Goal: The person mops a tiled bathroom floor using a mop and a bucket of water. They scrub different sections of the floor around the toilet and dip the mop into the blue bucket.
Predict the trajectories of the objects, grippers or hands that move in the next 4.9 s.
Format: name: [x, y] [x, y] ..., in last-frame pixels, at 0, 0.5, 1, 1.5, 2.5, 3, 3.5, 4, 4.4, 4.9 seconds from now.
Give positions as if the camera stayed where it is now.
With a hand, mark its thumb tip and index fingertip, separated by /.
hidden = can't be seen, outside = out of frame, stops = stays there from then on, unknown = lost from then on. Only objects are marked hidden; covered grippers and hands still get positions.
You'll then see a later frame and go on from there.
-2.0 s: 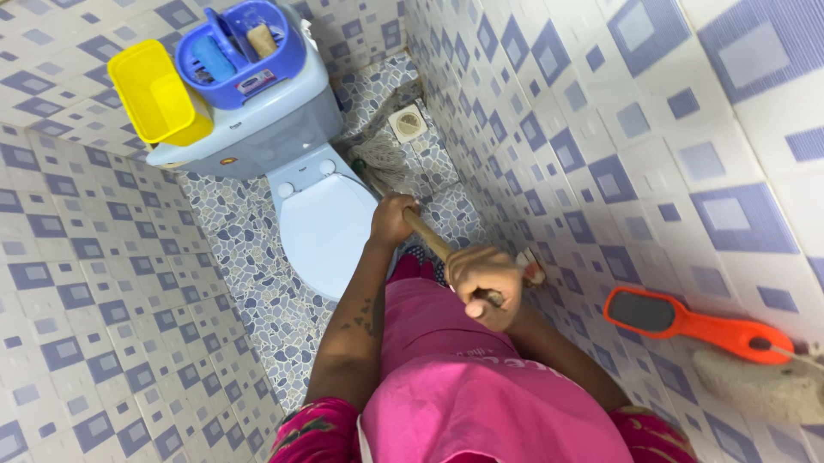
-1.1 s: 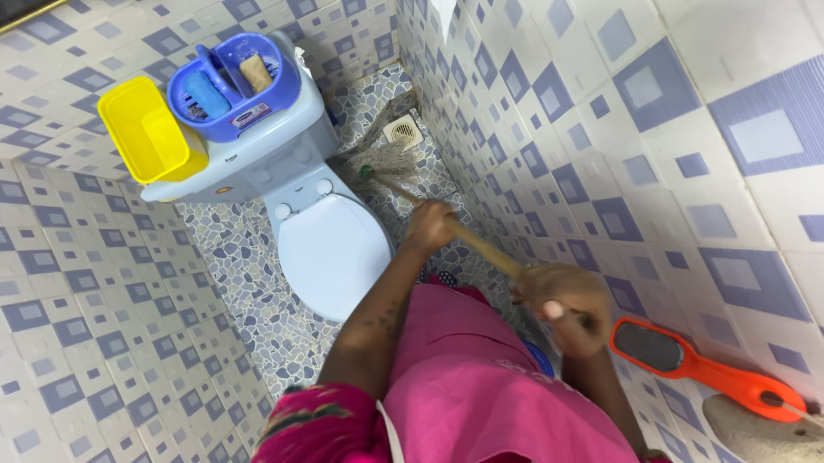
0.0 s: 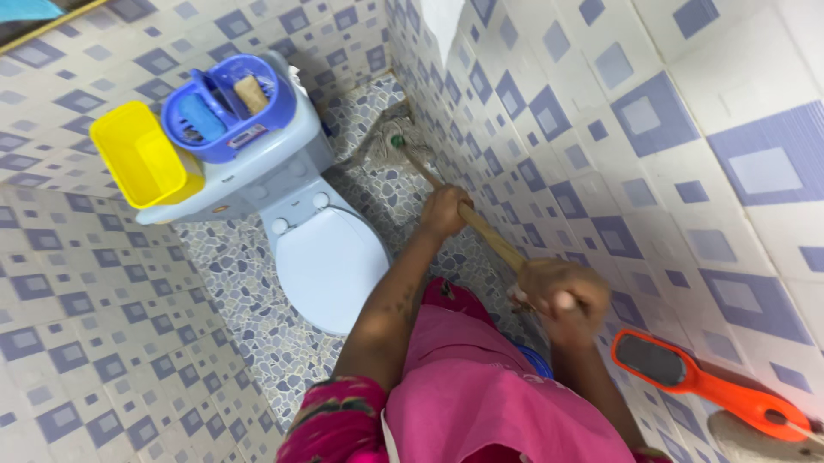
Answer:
string mop with wooden handle: [470, 216] [462, 233] [445, 246] [514, 267] [433, 429] outside outside outside outside outside
left hand: [470, 211]/[470, 208] [461, 224]/[454, 224] [446, 235]/[444, 235] [511, 254]/[507, 249] [461, 371]/[444, 368] [365, 437]/[361, 436] [509, 453]/[500, 448] outside outside outside
right hand: [561, 300]/[555, 310] [600, 289]/[583, 305] [583, 304]/[564, 317] [639, 372]/[617, 393] outside outside outside outside outside outside

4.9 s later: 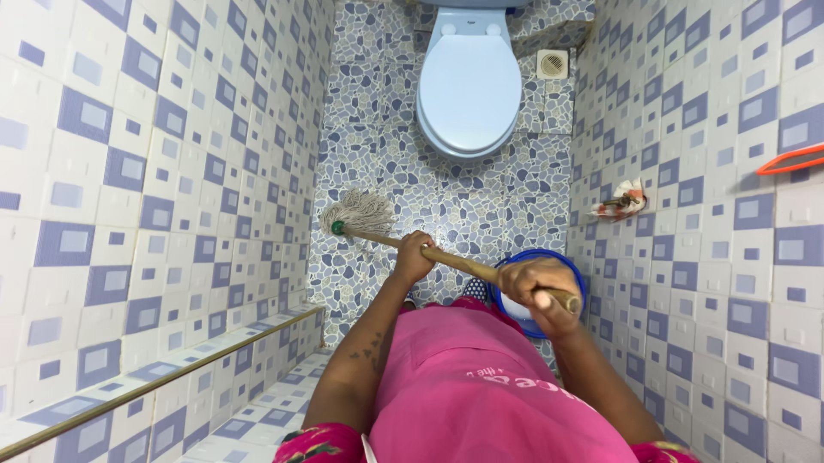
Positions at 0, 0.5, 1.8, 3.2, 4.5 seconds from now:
string mop with wooden handle: [435, 255] [488, 272] [443, 241] [387, 250] [409, 247]
left hand: [438, 248]/[431, 249] [490, 263]/[492, 258] [456, 238]/[458, 231] [409, 236]/[392, 238] [422, 241]/[417, 250]
right hand: [542, 295]/[534, 305] [561, 354]/[568, 372] [495, 275]/[503, 307] [413, 324]/[428, 327] [463, 250]/[473, 269]

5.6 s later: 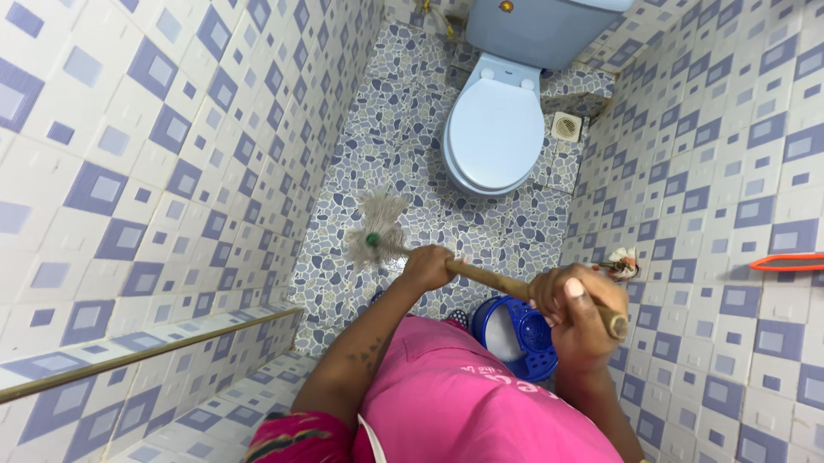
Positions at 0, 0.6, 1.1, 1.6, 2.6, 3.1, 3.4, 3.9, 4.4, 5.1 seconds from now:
string mop with wooden handle: [461, 268] [449, 261] [513, 283] [459, 262] [407, 222] [393, 217] [428, 126] [424, 80] outside outside
left hand: [463, 264]/[447, 272] [445, 258]/[441, 262] [508, 290]/[502, 289] [456, 259]/[450, 264] [420, 219]/[406, 223] [402, 238]/[398, 246] [428, 161]/[427, 165] [422, 132]/[417, 133] [426, 57]/[419, 65] [484, 61]/[476, 64]
right hand: [577, 287]/[564, 312] [555, 290]/[553, 320] [600, 303]/[582, 341] [537, 299]/[537, 319] [454, 270]/[463, 291] [514, 134]/[499, 166] [560, 49]/[537, 87] outside outside outside

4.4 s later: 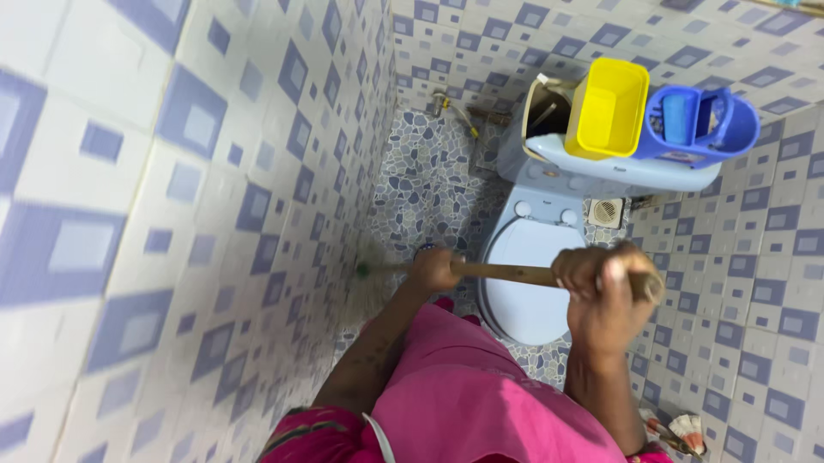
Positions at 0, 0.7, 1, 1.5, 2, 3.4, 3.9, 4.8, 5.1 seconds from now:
string mop with wooden handle: [469, 269] [537, 260] [507, 231] [494, 331] [473, 318] [445, 233] [476, 331] [451, 257] [450, 235]
left hand: [463, 265]/[454, 267] [535, 287]/[524, 283] [513, 229]/[494, 233] [484, 325]/[479, 319] [470, 306]/[458, 305] [444, 229]/[439, 230] [473, 337]/[457, 329] [446, 249]/[439, 251] [453, 225]/[451, 223]
right hand: [615, 264]/[604, 288] [705, 279]/[654, 325] [560, 311]/[555, 319] outside outside/[459, 460] [502, 346]/[502, 320] outside/[514, 459] [515, 384]/[489, 370] [473, 355]/[446, 342]

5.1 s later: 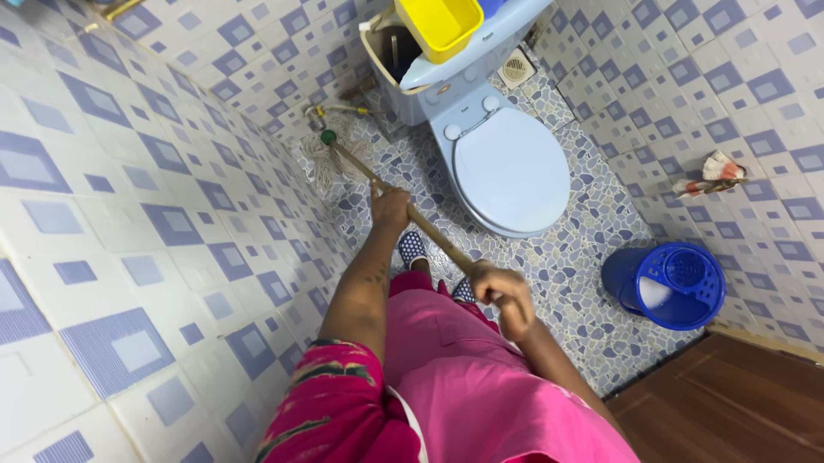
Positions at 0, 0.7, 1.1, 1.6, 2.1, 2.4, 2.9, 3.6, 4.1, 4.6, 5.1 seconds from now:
string mop with wooden handle: [416, 216] [452, 229] [398, 229] [424, 210] [430, 197] [403, 204] [416, 191] [391, 205] [462, 205] [516, 262] [448, 265]
left hand: [413, 202]/[411, 203] [452, 219]/[449, 226] [393, 219]/[391, 221] [424, 200]/[414, 203] [431, 184]/[425, 186] [399, 201]/[393, 203] [407, 188]/[403, 189] [388, 194]/[384, 194] [452, 206]/[443, 211] [506, 264]/[496, 272] [441, 268]/[437, 268]
right hand: [513, 296]/[487, 301] [557, 320]/[546, 326] [489, 298]/[491, 313] [509, 280]/[511, 294] [498, 288]/[499, 300] [502, 258]/[501, 275] [512, 241]/[507, 260] [460, 280]/[457, 292] [571, 278]/[549, 290] [664, 372]/[638, 385] [588, 308]/[557, 322]

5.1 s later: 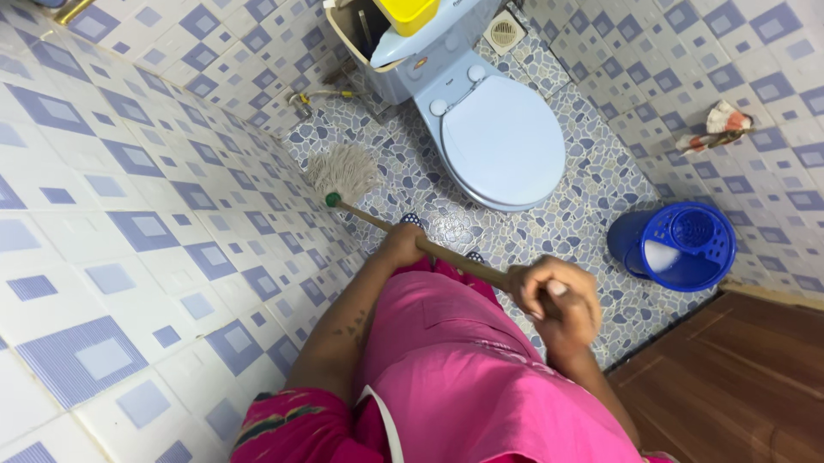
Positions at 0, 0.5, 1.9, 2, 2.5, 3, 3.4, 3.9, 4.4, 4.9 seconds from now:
string mop with wooden handle: [429, 247] [467, 213] [427, 181] [420, 186] [458, 241] [501, 280] [479, 261] [508, 287] [488, 234] [575, 309]
left hand: [430, 250]/[426, 249] [467, 197]/[466, 200] [452, 183]/[437, 194] [441, 184]/[430, 197] [469, 233]/[460, 232] [489, 255]/[488, 256] [464, 226]/[461, 237] [498, 264]/[499, 272] [472, 213]/[470, 215] [557, 302]/[553, 300]
right hand: [559, 282]/[530, 299] [503, 307]/[494, 321] [526, 251]/[507, 264] [551, 212]/[525, 240] [642, 222]/[613, 269] [671, 262]/[657, 281] [667, 337]/[605, 332] [683, 197]/[645, 245] [614, 305]/[621, 321] outside/[779, 457]

